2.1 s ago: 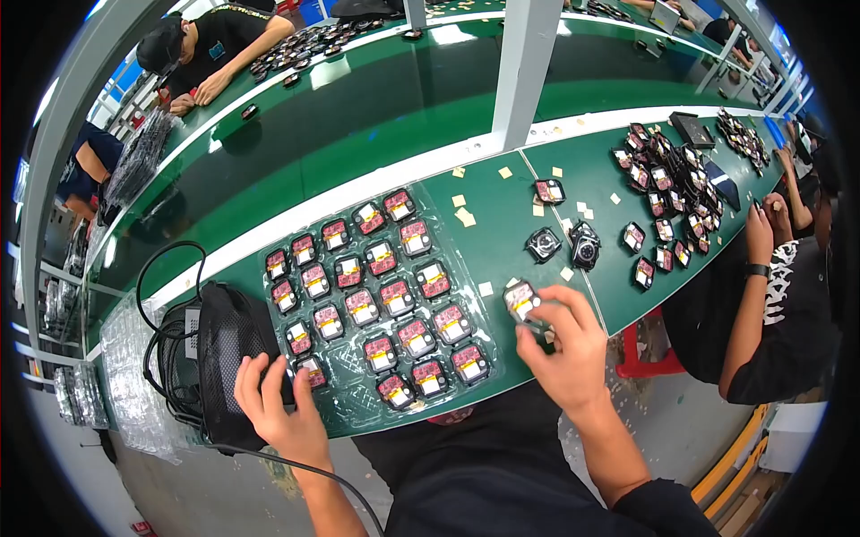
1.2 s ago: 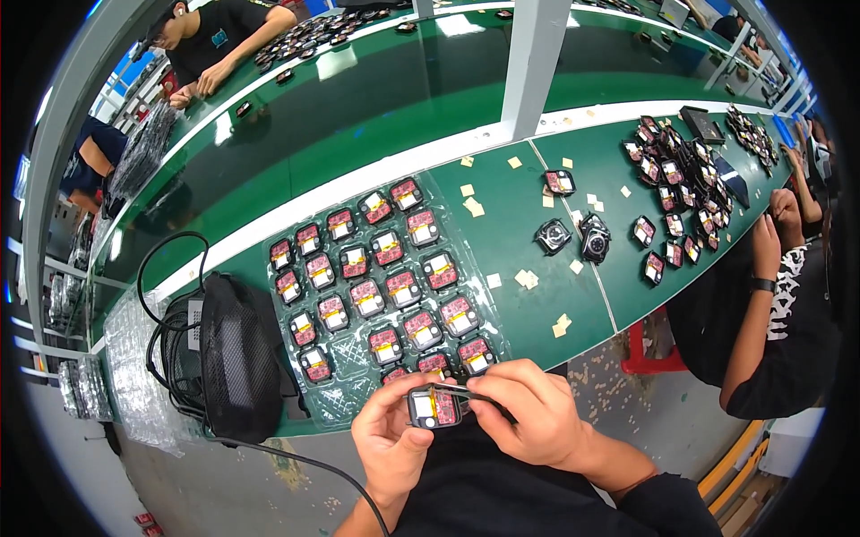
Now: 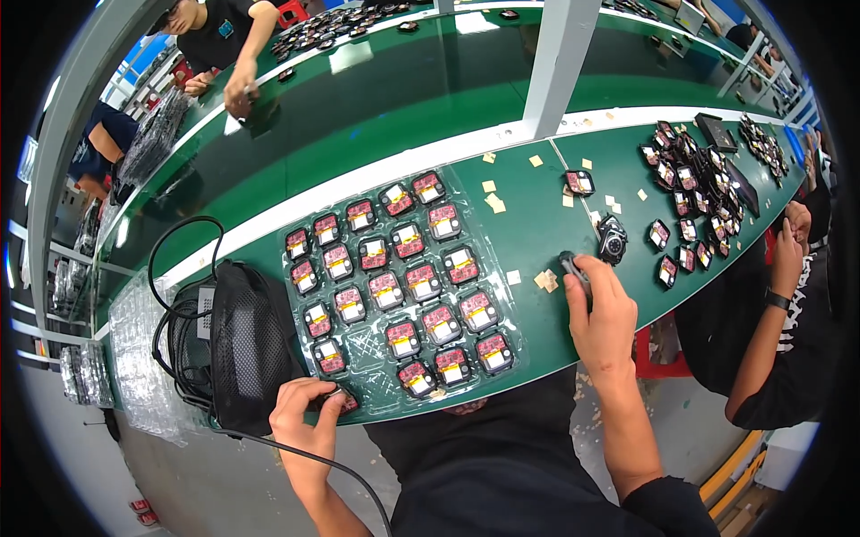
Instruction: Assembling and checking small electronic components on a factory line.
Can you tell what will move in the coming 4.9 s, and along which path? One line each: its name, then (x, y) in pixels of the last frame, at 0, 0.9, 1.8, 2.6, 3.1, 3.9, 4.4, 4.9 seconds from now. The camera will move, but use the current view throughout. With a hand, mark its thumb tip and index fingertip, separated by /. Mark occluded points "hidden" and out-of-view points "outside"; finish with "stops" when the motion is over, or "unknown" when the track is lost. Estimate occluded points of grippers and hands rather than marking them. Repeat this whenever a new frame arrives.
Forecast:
small black module with pink circuit board: (574, 266) (468, 413) (452, 400) (459, 402) (444, 406) (360, 344) stops
small black module with pink circuit board: (611, 243) (611, 243) (611, 243) (611, 243) (611, 243) (580, 288) (549, 318) (484, 424)
metal tweezers: (580, 274) (508, 376) (469, 385) (474, 388) (480, 383) (625, 290) (599, 313) (484, 408)
left hand: (339, 401)/(327, 387) (491, 427)/(454, 397) (453, 427)/(436, 370) (460, 425)/(444, 370) (450, 433)/(430, 374) (346, 340)/(344, 325) (356, 346)/(356, 333) (453, 415)/(473, 375)
right hand: (567, 280)/(578, 264) (494, 387)/(470, 388) (489, 398)/(487, 376) (493, 395)/(491, 382) (500, 385)/(496, 376) (599, 281)/(586, 279) (570, 306)/(556, 301) (494, 406)/(479, 390)

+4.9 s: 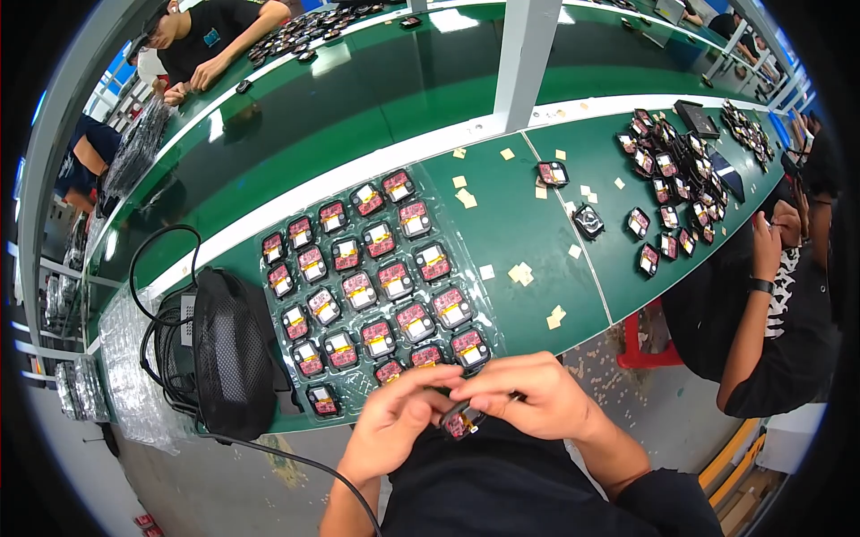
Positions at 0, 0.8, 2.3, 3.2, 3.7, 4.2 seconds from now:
small black module with pink circuit board: (461, 420) (425, 394) (433, 391) (431, 390) (378, 401) (356, 389)
metal tweezers: (464, 404) (448, 381) (453, 379) (442, 379) (451, 359) (444, 359)
left hand: (432, 412)/(452, 371) (422, 421)/(416, 364) (433, 410)/(422, 362) (433, 409)/(418, 358) (388, 423)/(352, 374) (348, 398)/(341, 379)
right hand: (474, 402)/(458, 386) (473, 394)/(467, 368) (471, 386)/(465, 372) (472, 391)/(461, 372) (470, 373)/(468, 356) (465, 374)/(461, 355)

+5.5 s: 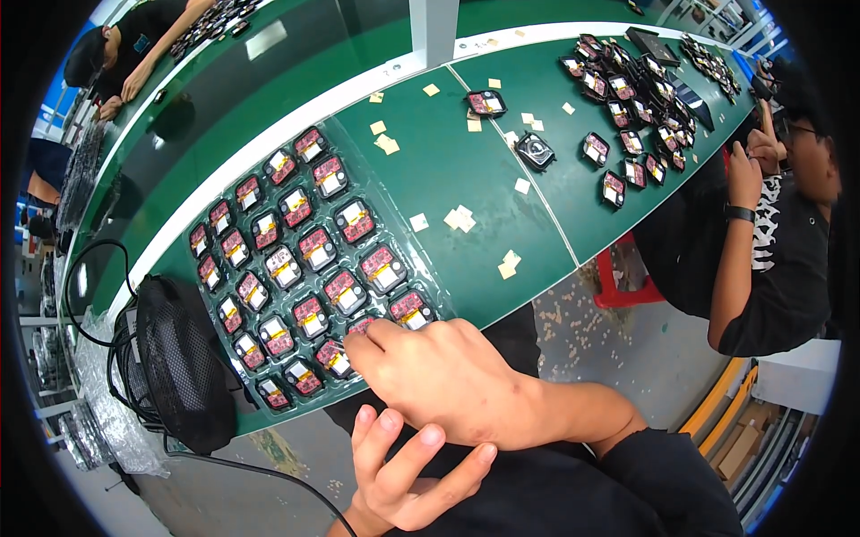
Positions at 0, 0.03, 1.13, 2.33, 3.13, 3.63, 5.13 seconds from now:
clear plastic tray: (110, 400) (110, 400) (110, 400) (110, 400) (107, 405) (72, 400) (319, 265)
right hand: (390, 378)/(384, 352) (390, 377)/(384, 353) (473, 230)/(467, 212) (478, 234)/(470, 222) (488, 221)/(483, 213) (500, 215)/(493, 204) (466, 280)/(473, 237)

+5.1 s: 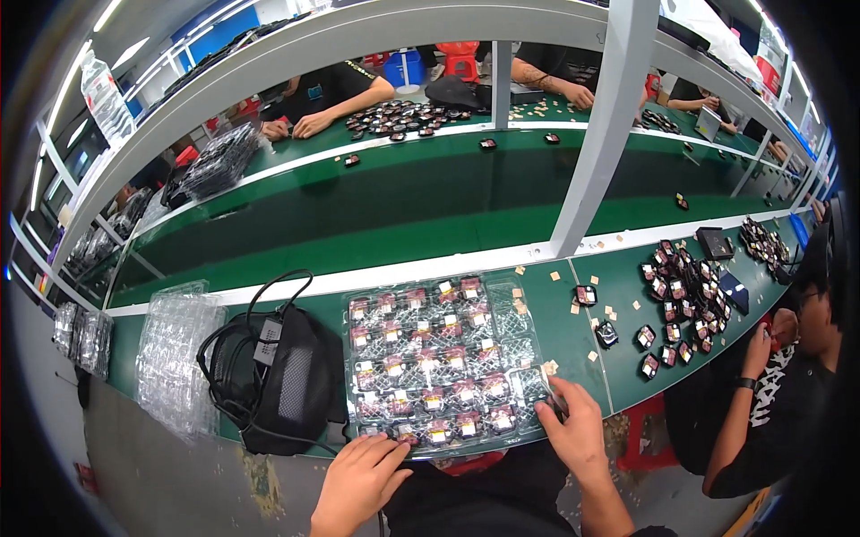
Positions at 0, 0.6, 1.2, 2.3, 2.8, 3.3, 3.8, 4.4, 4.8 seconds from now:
small black module with pink circuit board: (606, 333) (606, 333) (606, 333) (603, 334) (569, 374) (474, 488) (481, 497) (468, 488) (475, 482)
clear plastic tray: (446, 365) (430, 364) (475, 386) (438, 362) stops
handful of small black modules: (654, 353) (654, 353) (654, 353) (654, 353) (654, 353) (654, 353) (654, 353) (655, 353) (598, 351)
left hand: (410, 474)/(406, 450) (400, 466)/(394, 445) (424, 473)/(427, 447) (322, 445)/(296, 427) (328, 483)/(333, 480) (463, 491)/(486, 475) (466, 511)/(497, 474) (468, 505)/(481, 471) (476, 500)/(488, 465)
right hand: (540, 405)/(553, 379) (524, 406)/(536, 375) (559, 347)/(557, 327) (602, 354)/(612, 336) (588, 368)/(586, 366) (480, 489)/(461, 477) (488, 478)/(476, 457) (666, 339)/(669, 330) (602, 340)/(606, 322)

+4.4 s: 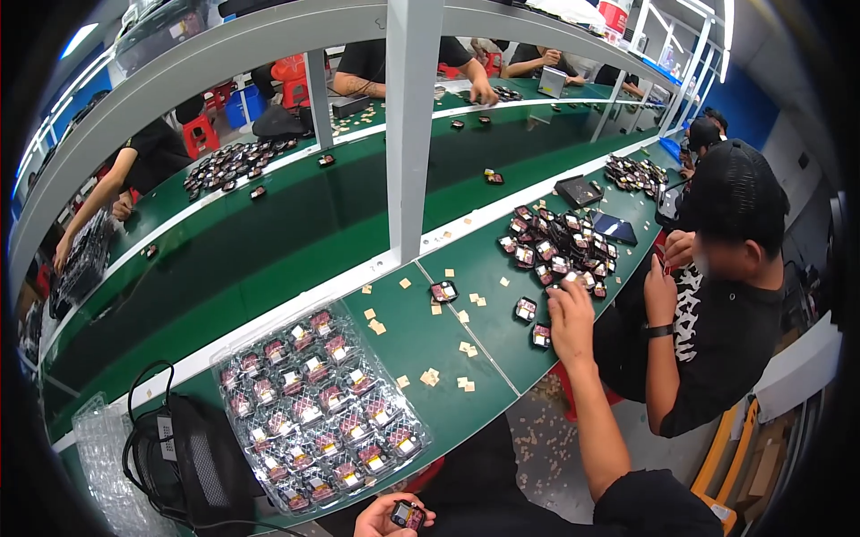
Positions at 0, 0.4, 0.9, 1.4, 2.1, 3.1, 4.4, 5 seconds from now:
small black module with pink circuit board: (407, 516) (412, 508) (404, 509) (395, 505) (402, 501) (389, 505) (384, 510) (383, 515)
small black module with loose yellow tape: hidden hidden hidden hidden hidden hidden (382, 303) (364, 311)
handful of small black modules: (543, 320) (472, 345) (473, 345) (473, 345) (473, 345) hidden hidden hidden
heap of small black modules: (558, 247) (558, 247) (549, 251) (526, 254) (463, 301) stops
left hand: (414, 533)/(412, 495) (419, 526)/(415, 487) (412, 526)/(408, 491) (401, 518)/(395, 488) (409, 514)/(402, 483) (398, 517)/(389, 488) (391, 525)/(386, 492) (389, 527)/(383, 497)
right hand: (551, 301)/(552, 291) (479, 328)/(477, 309) (565, 212)/(560, 208) (525, 243)/(519, 238) (459, 298)/(451, 289) (465, 225)/(468, 230) (384, 312)/(389, 292) (456, 262)/(425, 248)

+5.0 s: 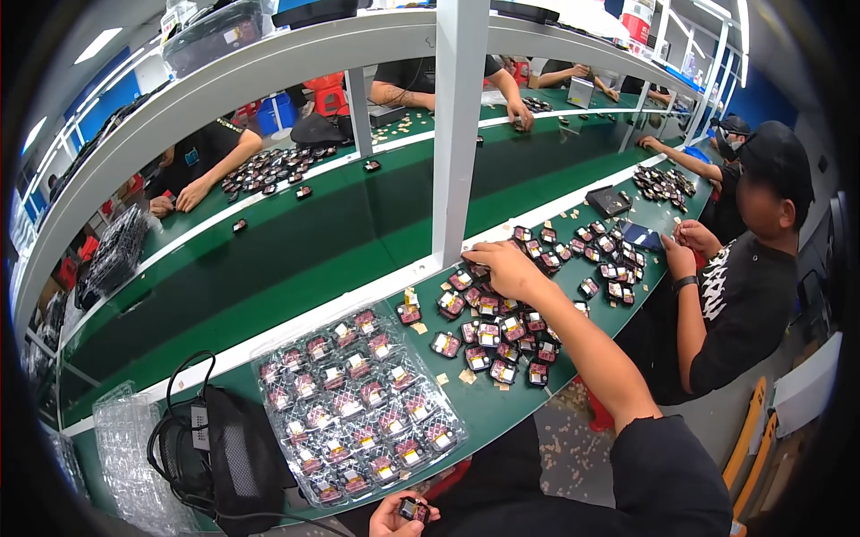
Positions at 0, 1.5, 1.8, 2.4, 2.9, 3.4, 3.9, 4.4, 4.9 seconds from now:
small black module with pink circuit board: (414, 509) (419, 503) (426, 499) (435, 509) (439, 512) (449, 380) (472, 403) stops
metal tweezers: hidden hidden hidden hidden hidden hidden (521, 447) (492, 482) (490, 505)
small black module with loose yellow tape: (408, 313) (408, 313) (408, 313) (408, 313) (411, 301) (512, 337) (472, 437) (435, 449) (433, 448)
left hand: (419, 522)/(414, 493) (428, 513)/(423, 486) (434, 512)/(429, 483) (446, 522)/(437, 490) (448, 529)/(436, 489) (492, 410)/(484, 398) (466, 455)/(448, 412) (426, 453)/(432, 433) (420, 451)/(407, 423)
right hand: (495, 268)/(465, 254) (626, 266)/(623, 242) (595, 277)/(588, 254) (491, 296)/(476, 283) (416, 312)/(409, 284) (500, 365)/(506, 323) (474, 461)/(469, 414) (448, 470)/(440, 451) (459, 478)/(445, 475)

